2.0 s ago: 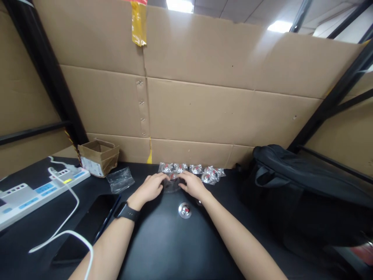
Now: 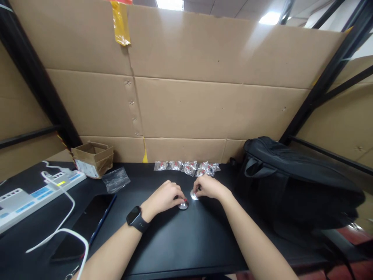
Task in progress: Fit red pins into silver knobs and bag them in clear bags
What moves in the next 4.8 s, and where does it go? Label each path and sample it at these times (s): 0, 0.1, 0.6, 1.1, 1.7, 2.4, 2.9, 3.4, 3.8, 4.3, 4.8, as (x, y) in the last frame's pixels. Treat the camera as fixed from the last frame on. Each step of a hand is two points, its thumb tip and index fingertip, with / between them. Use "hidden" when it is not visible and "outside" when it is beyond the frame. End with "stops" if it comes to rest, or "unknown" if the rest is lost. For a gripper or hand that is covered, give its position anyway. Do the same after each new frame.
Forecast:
silver knob with red pin: (183, 204) (184, 203) (179, 196) (174, 188) (174, 178) (178, 184) (185, 183) (189, 180) (186, 186) (183, 188) (176, 191)
silver knob with red pin: (195, 194) (194, 194) (193, 193) (187, 193) (186, 181) (181, 184) (188, 184) (192, 180) (190, 185) (185, 188) (178, 191)
small clear plastic bag: (116, 180) (116, 180) (116, 180) (116, 180) (116, 180) (116, 180) (116, 180) (158, 178) (176, 187) (176, 182) (175, 186)
left hand: (186, 203)/(187, 203) (186, 201)/(188, 202) (183, 192)/(182, 195) (174, 185)/(175, 188) (172, 176)/(173, 177) (177, 180)/(177, 180) (153, 175)/(149, 168) (160, 180)/(163, 175) (175, 193)/(179, 185) (175, 189)/(176, 190) (172, 189)/(172, 192)
right hand: (199, 197)/(195, 192) (197, 194)/(195, 194) (196, 192)/(193, 191) (188, 193)/(185, 193) (188, 179)/(187, 180) (179, 182)/(178, 174) (181, 187)/(180, 177) (187, 185)/(186, 174) (187, 191)/(185, 182) (177, 197)/(182, 191) (182, 194)/(181, 193)

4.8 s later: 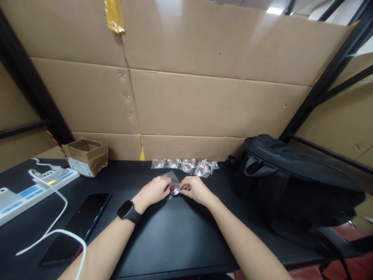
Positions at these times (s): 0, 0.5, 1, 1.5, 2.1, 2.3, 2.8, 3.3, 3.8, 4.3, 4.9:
silver knob with red pin: (174, 189) (171, 187) hidden hidden (177, 183) (174, 183) (173, 184) (172, 181) (174, 183) (176, 187) (172, 183)
silver knob with red pin: (176, 190) (173, 187) hidden hidden (178, 183) (176, 183) (175, 184) (174, 182) (176, 184) (178, 187) (173, 184)
left hand: (170, 187)/(170, 191) (168, 187)/(167, 190) (175, 188)/(175, 192) (160, 185)/(174, 183) (169, 195)/(177, 188) (166, 186)/(176, 181) (168, 192)/(178, 179) (169, 184)/(171, 180) (171, 184)/(170, 188) (173, 189)/(175, 184) (171, 183)/(171, 179)
right hand: (180, 192)/(179, 191) (177, 192)/(179, 185) (175, 188)/(177, 179) (176, 187)/(172, 183) (183, 191)/(177, 187) (187, 185)/(178, 183) (178, 186)/(177, 180) (179, 189)/(174, 181) (179, 183)/(178, 187) (184, 192)/(173, 184) (178, 189)/(173, 182)

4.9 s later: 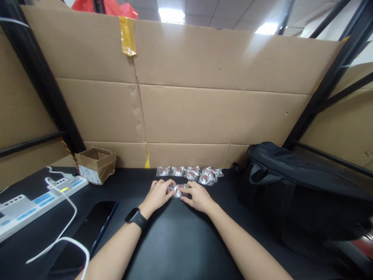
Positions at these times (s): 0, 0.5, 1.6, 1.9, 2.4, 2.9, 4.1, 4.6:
silver knob with red pin: (177, 191) (181, 181) (181, 181) (181, 181) (184, 182) (182, 188) (182, 186) (183, 190)
silver knob with red pin: (178, 192) (183, 182) (183, 182) (183, 182) (185, 183) (183, 188) (184, 187) (185, 193)
small clear plastic bag: (177, 191) (181, 181) (181, 181) (181, 181) (184, 182) (182, 188) stops
left hand: (176, 191)/(176, 186) (169, 187)/(169, 179) (166, 195)/(166, 194) (167, 191)/(168, 191) (174, 186)/(185, 179) (180, 194)/(182, 187) (180, 181)/(182, 177) (181, 182)/(181, 179)
right hand: (183, 197)/(178, 190) (192, 191)/(189, 179) (197, 200)/(196, 191) (197, 200)/(196, 191) (197, 199)/(195, 192) (187, 194)/(186, 184) (188, 189)/(186, 181) (186, 190)/(185, 188)

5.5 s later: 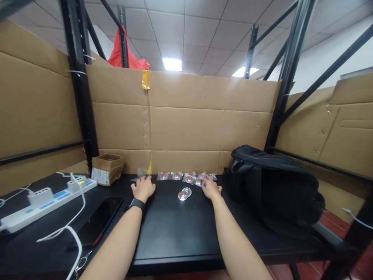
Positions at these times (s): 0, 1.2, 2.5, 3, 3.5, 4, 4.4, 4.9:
clear bag for silver knobs: (202, 181) (185, 183) (181, 178) (147, 172) (144, 170) hidden hidden hidden
clear bag for silver knobs: hidden (203, 177) (203, 177) (202, 178) (202, 179) (185, 183) (178, 180) (183, 187)
left hand: (152, 183)/(151, 178) (187, 189)/(186, 181) (179, 174)/(181, 174) (144, 167)/(142, 163) (147, 173)/(143, 165) (186, 185)/(186, 177) (177, 180)/(176, 176) (180, 195)/(181, 186)
right hand: (204, 186)/(201, 180) (188, 176)/(188, 182) (183, 183)/(183, 177) (200, 186)/(200, 177) (203, 186)/(203, 181) (186, 177)/(187, 176) (183, 181)/(182, 176) (186, 179)/(185, 179)

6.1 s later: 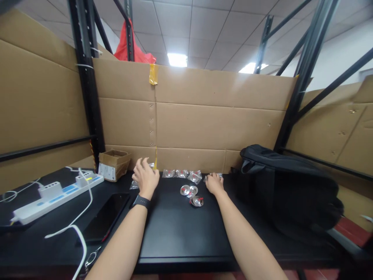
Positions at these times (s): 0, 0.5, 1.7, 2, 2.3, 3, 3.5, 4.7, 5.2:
clear bag for silver knobs: (208, 178) (196, 176) (188, 181) (189, 176) (187, 170) (151, 168) hidden hidden hidden
clear bag for silver knobs: (220, 177) (220, 177) (220, 177) (220, 177) (220, 177) (217, 178) (192, 178) stops
silver knob with red pin: hidden hidden (192, 184) (190, 192) (187, 199) stops
left hand: (155, 170)/(149, 159) (183, 177)/(183, 171) (187, 190)/(188, 182) (189, 185)/(190, 183) (182, 172)/(181, 172) (155, 173)/(149, 162) (189, 182)/(188, 172) (188, 177)/(188, 176) (187, 175)/(187, 173)
right hand: (207, 181)/(207, 178) (201, 177)/(198, 175) (192, 178)/(188, 174) (195, 172)/(189, 168) (192, 170)/(191, 165) (211, 183)/(210, 176) (194, 181)/(193, 178) (194, 178)/(193, 180) (193, 177)/(194, 171)

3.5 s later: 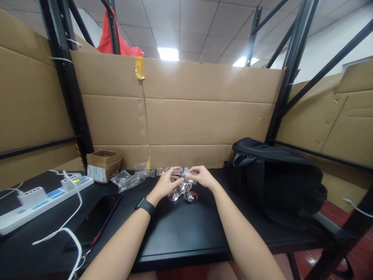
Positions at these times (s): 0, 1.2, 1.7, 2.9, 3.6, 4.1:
clear bag for silver knobs: hidden hidden hidden (196, 175) (182, 174) (182, 174)
clear bag for silver knobs: (182, 173) (180, 173) (181, 173) (141, 166) hidden hidden
left hand: (182, 179)/(181, 168) (181, 173)/(182, 172) (180, 172)/(180, 169) (145, 167)/(141, 158) (182, 177)/(179, 169) (179, 175)/(178, 167)
right hand: (187, 177)/(187, 174) (187, 174)/(186, 176) (185, 173)/(187, 167) (197, 179)/(196, 172) (184, 172)/(186, 169) (187, 171)/(185, 165)

